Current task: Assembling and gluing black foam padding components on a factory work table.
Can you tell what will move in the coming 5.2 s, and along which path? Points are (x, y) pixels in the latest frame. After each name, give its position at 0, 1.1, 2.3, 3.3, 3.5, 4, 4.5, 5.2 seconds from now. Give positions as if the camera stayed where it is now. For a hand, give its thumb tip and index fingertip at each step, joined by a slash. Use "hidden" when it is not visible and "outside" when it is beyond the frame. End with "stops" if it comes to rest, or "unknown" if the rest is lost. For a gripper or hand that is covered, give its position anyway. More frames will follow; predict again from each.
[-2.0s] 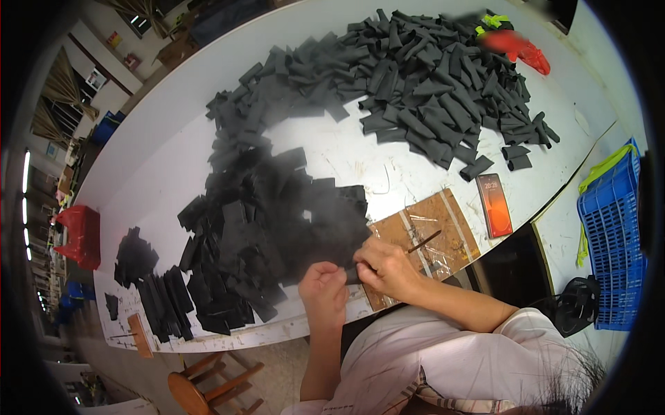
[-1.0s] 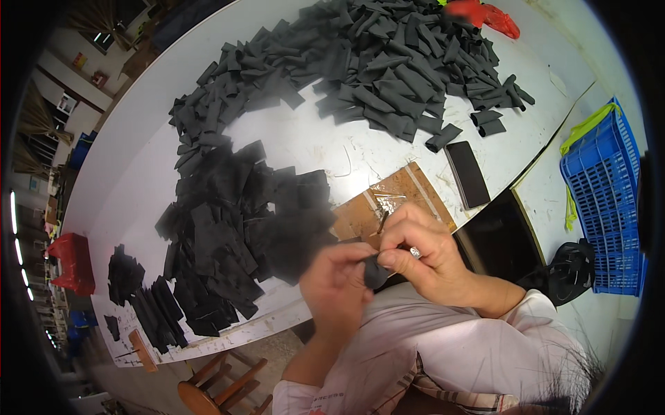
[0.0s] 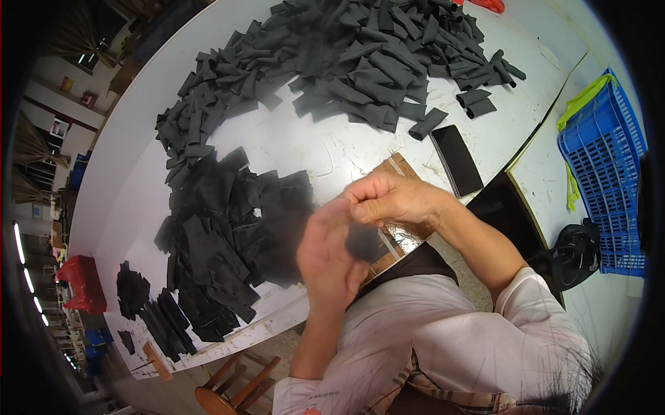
black fabric sleeve: (363, 242) (335, 237) (348, 234) hidden hidden hidden hidden hidden
black fabric sleeve: hidden hidden hidden (311, 252) (290, 256) (299, 277) (307, 280) (293, 271)
left hand: (350, 234)/(345, 203) (332, 238)/(331, 228) (327, 243)/(332, 229) (311, 272)/(299, 271) (296, 270)/(286, 262) (285, 281)/(283, 273) (296, 275)/(292, 275) (293, 274)/(281, 264)
right hand: (352, 211)/(363, 223) (359, 240)/(360, 218) (364, 234)/(374, 222) (304, 259)/(304, 243) (298, 254)/(299, 248) (299, 271)/(299, 264) (300, 279)/(295, 267) (299, 270)/(303, 276)

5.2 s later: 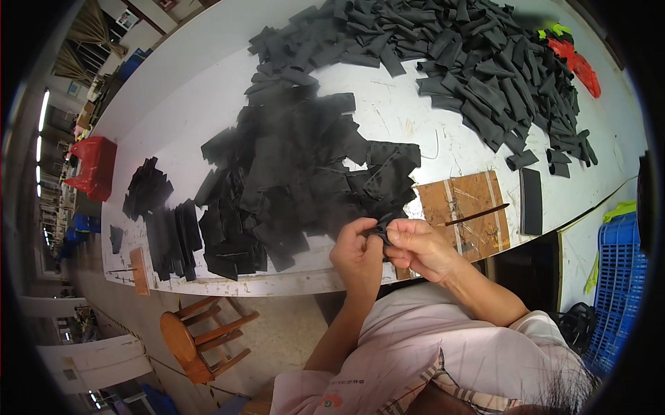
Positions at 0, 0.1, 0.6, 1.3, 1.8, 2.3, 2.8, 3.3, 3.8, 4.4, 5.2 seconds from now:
black fabric sleeve: (380, 232) (385, 238) (449, 257) (471, 222) (459, 204) (459, 226) (450, 213) (469, 214) (471, 222) (460, 215) hidden
left hand: (373, 237)/(368, 221) (377, 240)/(371, 222) (442, 246)/(443, 231) (457, 198)/(474, 184) (440, 188)/(457, 173) (455, 218)/(451, 198) (458, 214)/(456, 208) (482, 217)/(485, 209) (486, 222)/(486, 209) (444, 201)/(448, 193) (365, 168)/(357, 163)
right hand: (393, 233)/(392, 241) (393, 233)/(395, 241) (460, 247)/(461, 247) (493, 198)/(486, 210) (469, 193)/(469, 210) (464, 208)/(461, 220) (468, 232)/(479, 215) (464, 227)/(468, 219) (467, 222)/(467, 216) (468, 227)/(475, 222) (409, 231)/(420, 209)

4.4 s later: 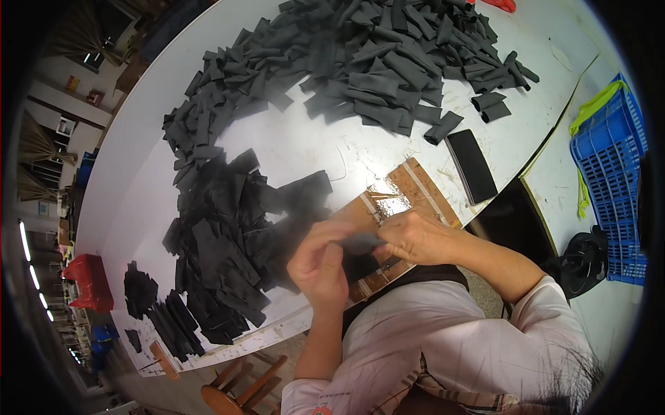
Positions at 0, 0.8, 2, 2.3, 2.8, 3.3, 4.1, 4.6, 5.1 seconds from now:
black fabric sleeve: hidden hidden (292, 276) (285, 282) (300, 285) (293, 286) (360, 284) (360, 237) (370, 250)
left hand: (330, 242)/(332, 231) (268, 229)/(258, 229) (282, 285)/(277, 283) (294, 292)/(287, 291) (294, 288)/(287, 286) (292, 292)/(278, 279) (354, 287)/(339, 277) (332, 239)/(350, 207) (357, 248)/(347, 223)
right hand: (379, 247)/(388, 236) (320, 274)/(321, 251) (291, 271)/(286, 261) (295, 289)/(293, 283) (302, 285)/(301, 278) (303, 291)/(306, 296) (369, 285)/(378, 275) (371, 224)/(384, 236) (371, 229)/(380, 238)

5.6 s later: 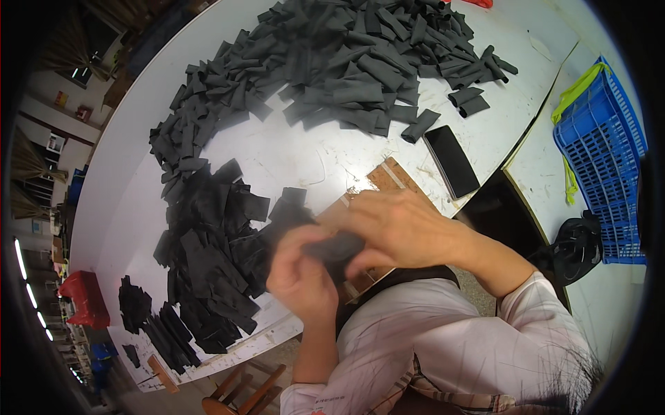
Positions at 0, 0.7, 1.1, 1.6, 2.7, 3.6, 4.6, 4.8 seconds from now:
black fabric sleeve: (335, 248) (356, 240) (354, 236) (336, 246) hidden hidden hidden hidden
black fabric sleeve: hidden hidden hidden hidden (338, 305) (326, 270) (313, 269) (312, 274)
left hand: (322, 251)/(319, 242) (371, 242)/(355, 222) (367, 240)/(362, 226) (304, 254)/(310, 243) (316, 292)/(308, 294) (313, 281)/(315, 280) (298, 280)/(297, 275) (299, 289)/(303, 285)
right hand: (358, 241)/(359, 225) (369, 237)/(362, 230) (365, 240)/(364, 234) (356, 252)/(365, 239) (353, 294)/(358, 291) (331, 267)/(325, 261) (320, 278)/(325, 271) (327, 278)/(328, 272)

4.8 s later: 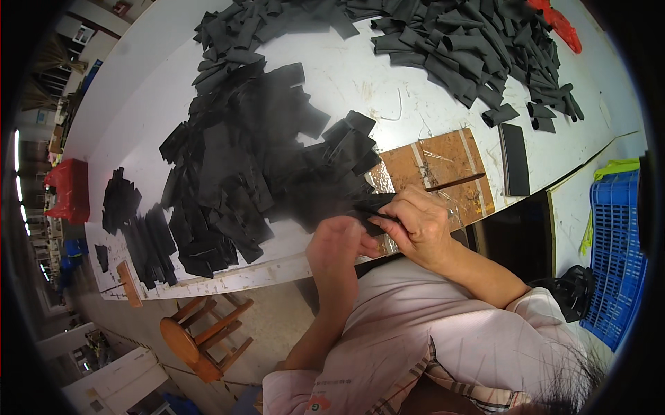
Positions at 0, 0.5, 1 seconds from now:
right hand: (382, 221)/(390, 214) (391, 230)/(393, 224) (375, 227)/(375, 218)

